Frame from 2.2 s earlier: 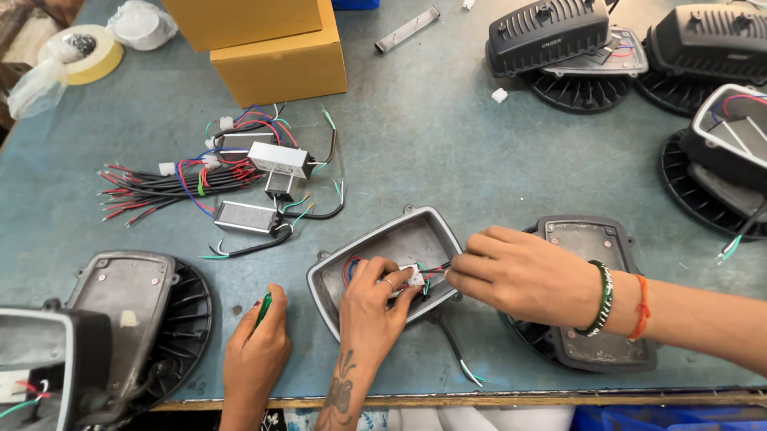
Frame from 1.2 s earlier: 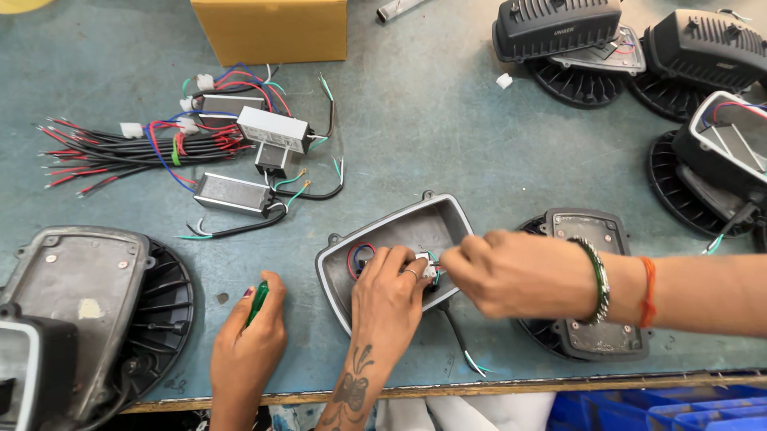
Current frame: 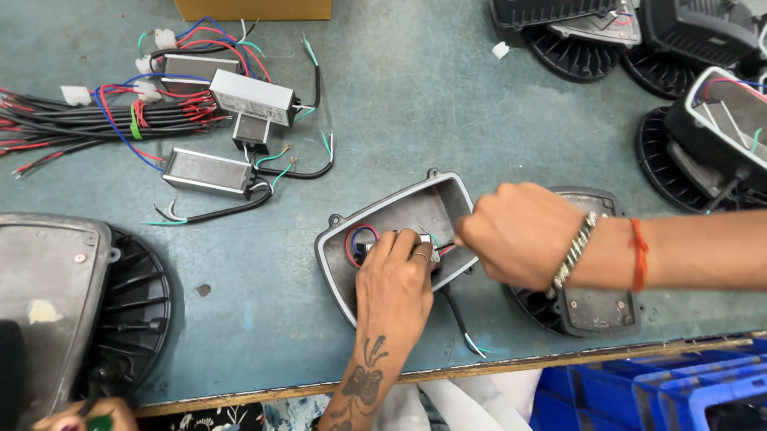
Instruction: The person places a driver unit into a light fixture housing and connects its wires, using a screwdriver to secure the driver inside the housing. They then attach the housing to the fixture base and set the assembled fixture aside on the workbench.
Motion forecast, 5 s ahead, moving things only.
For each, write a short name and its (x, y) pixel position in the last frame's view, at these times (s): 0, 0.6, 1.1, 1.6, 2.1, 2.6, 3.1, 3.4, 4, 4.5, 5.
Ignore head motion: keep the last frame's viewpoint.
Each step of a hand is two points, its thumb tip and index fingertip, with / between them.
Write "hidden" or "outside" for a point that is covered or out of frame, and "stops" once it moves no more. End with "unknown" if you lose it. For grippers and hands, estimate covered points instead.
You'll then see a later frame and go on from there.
red-handled screwdriver: (451, 245) (445, 248) (454, 245) (446, 243) (439, 249) hidden hidden hidden (454, 246) (440, 250) (454, 266)
right hand: (472, 250)/(491, 241) (496, 253)/(467, 228) (465, 253)/(467, 256) (490, 256)/(473, 250) (485, 266)/(491, 248) (477, 262)/(451, 235) (458, 260)/(456, 245) (473, 273)/(466, 245) (463, 238)/(490, 251) (485, 259)/(468, 236) (507, 302)/(475, 260)

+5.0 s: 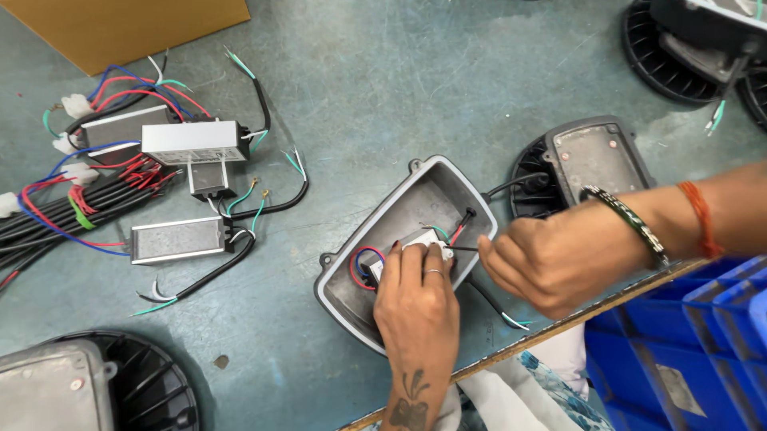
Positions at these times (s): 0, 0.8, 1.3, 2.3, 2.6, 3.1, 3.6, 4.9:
red-handled screwdriver: (470, 249) (464, 248) (460, 247) (509, 207) (451, 222) (461, 223) (463, 234) (459, 219)
silver driver unit with wires: (405, 251) (403, 242) (403, 249) (395, 249) (386, 248) (387, 253) (387, 261) (392, 263)
white terminal connector: (445, 251) (440, 239) (441, 249) (425, 245) (422, 243) (424, 248) (427, 257) (417, 250)
left hand: (445, 261)/(435, 244) (443, 251)/(436, 242) (442, 258)/(434, 243) (426, 258)/(416, 241) (420, 254)/(411, 233) (420, 261)/(412, 245) (417, 270)/(418, 254) (418, 268)/(405, 243)
right hand: (536, 269)/(490, 237) (496, 234)/(468, 214) (524, 262)/(476, 235) (475, 223)/(471, 203) (438, 232)/(435, 214) (441, 242)/(445, 221) (440, 248)/(447, 230) (447, 234)/(431, 219)

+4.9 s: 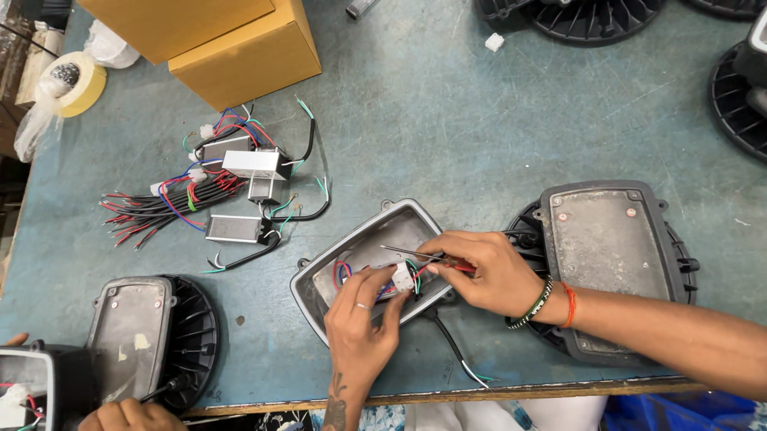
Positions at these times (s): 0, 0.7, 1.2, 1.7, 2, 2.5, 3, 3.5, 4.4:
grey fixture housing: (374, 269) (374, 269) (374, 269) (374, 274) (373, 272) (380, 268) (383, 274) (520, 198) (591, 260)
red-handled screwdriver: (436, 257) (453, 238) (455, 202) (607, 133) (625, 168) (600, 162) stops
left hand: (404, 292)/(390, 267) (318, 311)/(306, 291) (323, 290)/(287, 266) (289, 281)/(294, 260) (311, 279)/(298, 258) (356, 288)/(335, 263) (359, 293)/(326, 270) (446, 234)/(447, 183) (632, 389)/(717, 366)
right hand: (435, 269)/(423, 252) (442, 248)/(432, 227) (462, 211)/(443, 184) (605, 152)/(591, 116) (651, 184)/(640, 158) (660, 193)/(641, 168) (657, 194)/(637, 171) (642, 197)/(622, 175) (660, 159)/(652, 149)

